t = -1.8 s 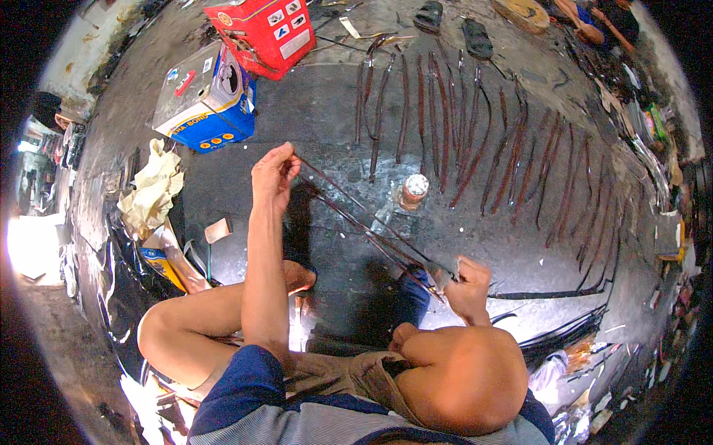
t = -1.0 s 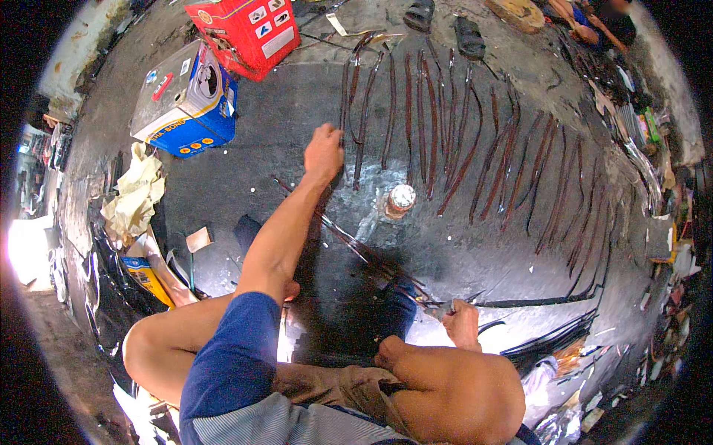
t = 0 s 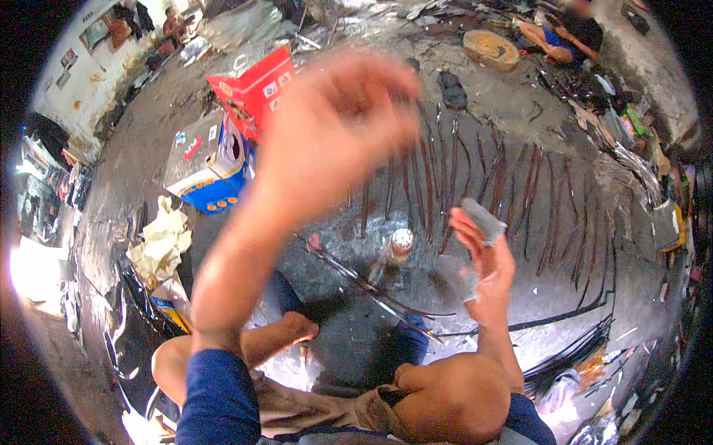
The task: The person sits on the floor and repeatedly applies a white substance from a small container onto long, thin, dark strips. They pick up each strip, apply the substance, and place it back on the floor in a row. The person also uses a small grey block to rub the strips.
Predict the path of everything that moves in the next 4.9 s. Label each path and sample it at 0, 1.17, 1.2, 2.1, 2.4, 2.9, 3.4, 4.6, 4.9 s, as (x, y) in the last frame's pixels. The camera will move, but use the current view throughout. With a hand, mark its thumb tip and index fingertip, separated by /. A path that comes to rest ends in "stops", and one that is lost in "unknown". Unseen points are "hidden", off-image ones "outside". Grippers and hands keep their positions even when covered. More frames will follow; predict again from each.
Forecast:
grey rubbing pad: (481, 222) (419, 274) (419, 274) (453, 343) (452, 331) (453, 329) (422, 281) (493, 308) (481, 321)
long thin dark strip: hidden (412, 307) (412, 306) (349, 281) hidden hidden hidden hidden hidden
long thin dark strip: (340, 163) (340, 163) (340, 163) (340, 163) (340, 163) (337, 158) (328, 175) (544, 270) (513, 302)
left hand: (400, 109)/(400, 84) (401, 259)/(403, 255) (399, 258)/(401, 255) (279, 222)/(274, 225) (342, 206)/(330, 203) (345, 198)/(342, 192) (326, 196)/(327, 183) (353, 151)/(360, 146) (368, 228)/(366, 209)
right hand: (452, 259)/(471, 216) (410, 281)/(417, 272) (408, 282)/(416, 274) (447, 346)/(453, 344) (449, 337)/(460, 337) (451, 330)/(458, 330) (412, 292)/(419, 271) (510, 297)/(490, 301) (501, 312)/(487, 308)

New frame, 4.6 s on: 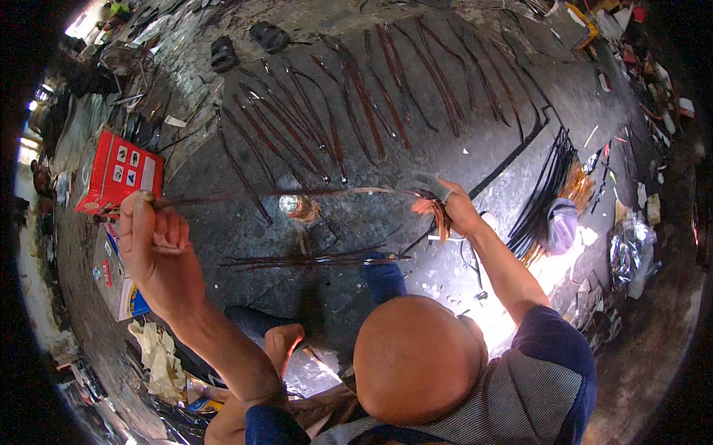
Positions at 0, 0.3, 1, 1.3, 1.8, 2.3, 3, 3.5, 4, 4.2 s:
grey rubbing pad: (427, 198) (431, 214) (438, 158) (390, 183) (335, 215) (317, 235) (430, 250) (380, 242) (298, 218) (307, 227)
long thin dark strip: (284, 192) (313, 246) (383, 177) (323, 216) (274, 250) (207, 289) (276, 272) hidden hidden hidden
long thin dark strip: (239, 169) (239, 169) (239, 169) (239, 169) (239, 169) (239, 169) (239, 169) (233, 167) (243, 215) (253, 220)
left hand: (136, 204)/(143, 192) (139, 281)/(139, 261) (403, 177)/(394, 160) (362, 182)/(351, 174) (316, 212)/(315, 205) (226, 233)/(226, 230) (216, 264)/(214, 269) (272, 222)/(271, 217) (292, 222)/(286, 218) (292, 222)/(287, 219)
right hand: (435, 177)/(420, 193) (443, 193)/(427, 198) (417, 189)/(411, 152) (382, 207)/(378, 178) (334, 222)/(331, 210) (316, 239)/(317, 235) (429, 256)/(437, 249) (375, 243)/(377, 237) (302, 237)/(290, 215) (308, 238)/(301, 223)

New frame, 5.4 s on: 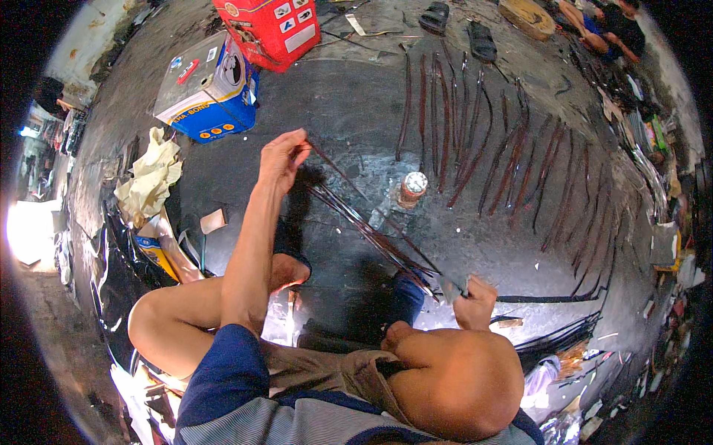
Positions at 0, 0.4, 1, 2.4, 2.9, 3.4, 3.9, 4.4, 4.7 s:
grey rubbing pad: (452, 287) (471, 316) (440, 244) (417, 188) (438, 264) (469, 325) (463, 294) (459, 273) (431, 214)
long thin dark strip: (407, 107) (407, 107) (400, 97) (413, 183) (342, 179) hidden hidden hidden hidden
long thin dark strip: (422, 109) (422, 109) (422, 109) (422, 109) (422, 109) (422, 109) (422, 110) (424, 96) (382, 127)
left hand: (303, 133)/(304, 135) (346, 158)/(350, 142) (387, 152)/(388, 147) (389, 169)/(390, 166) (271, 100)/(275, 105) (335, 155)/(323, 139) (421, 177)/(422, 174) (409, 135)/(413, 133) (367, 147)/(367, 142)
right hand: (449, 286)/(454, 284) (468, 315)/(473, 317) (438, 248)/(442, 237) (408, 198)/(414, 185) (432, 268)/(433, 260) (464, 318)/(472, 320) (462, 295)/(468, 298) (459, 275)/(460, 273) (427, 227)/(431, 204)

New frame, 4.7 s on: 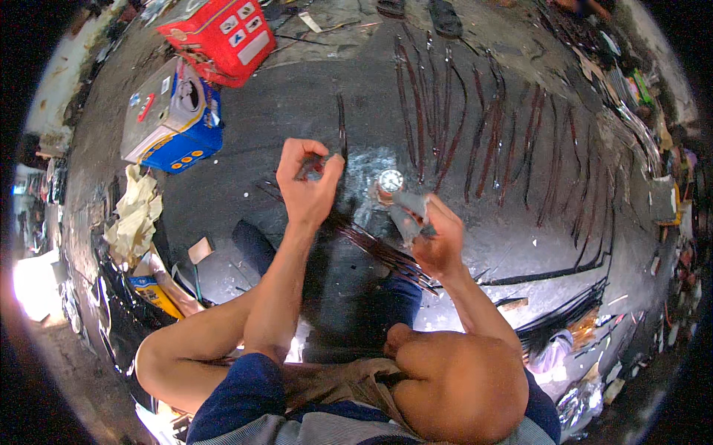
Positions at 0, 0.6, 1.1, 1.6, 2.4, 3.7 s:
grey rubbing pad: (409, 215) (388, 184) (378, 193) (388, 196) (428, 259) (452, 228)
long thin dark strip: (342, 131) (350, 182) (382, 196) (393, 196) (341, 200) hidden
long thin dark strip: (405, 109) (405, 109) (405, 109) (405, 109) (405, 109) (390, 85)
left hand: (330, 155)/(329, 151) (353, 185)/(351, 171) (353, 180)/(349, 169) (367, 179)/(367, 169) (250, 135)/(254, 137) (388, 132)/(388, 120)
right hand: (408, 229)/(408, 205) (379, 190)/(375, 166) (379, 206)/(379, 184) (387, 204)/(392, 186) (419, 266)/(425, 260) (441, 229)/(446, 213)

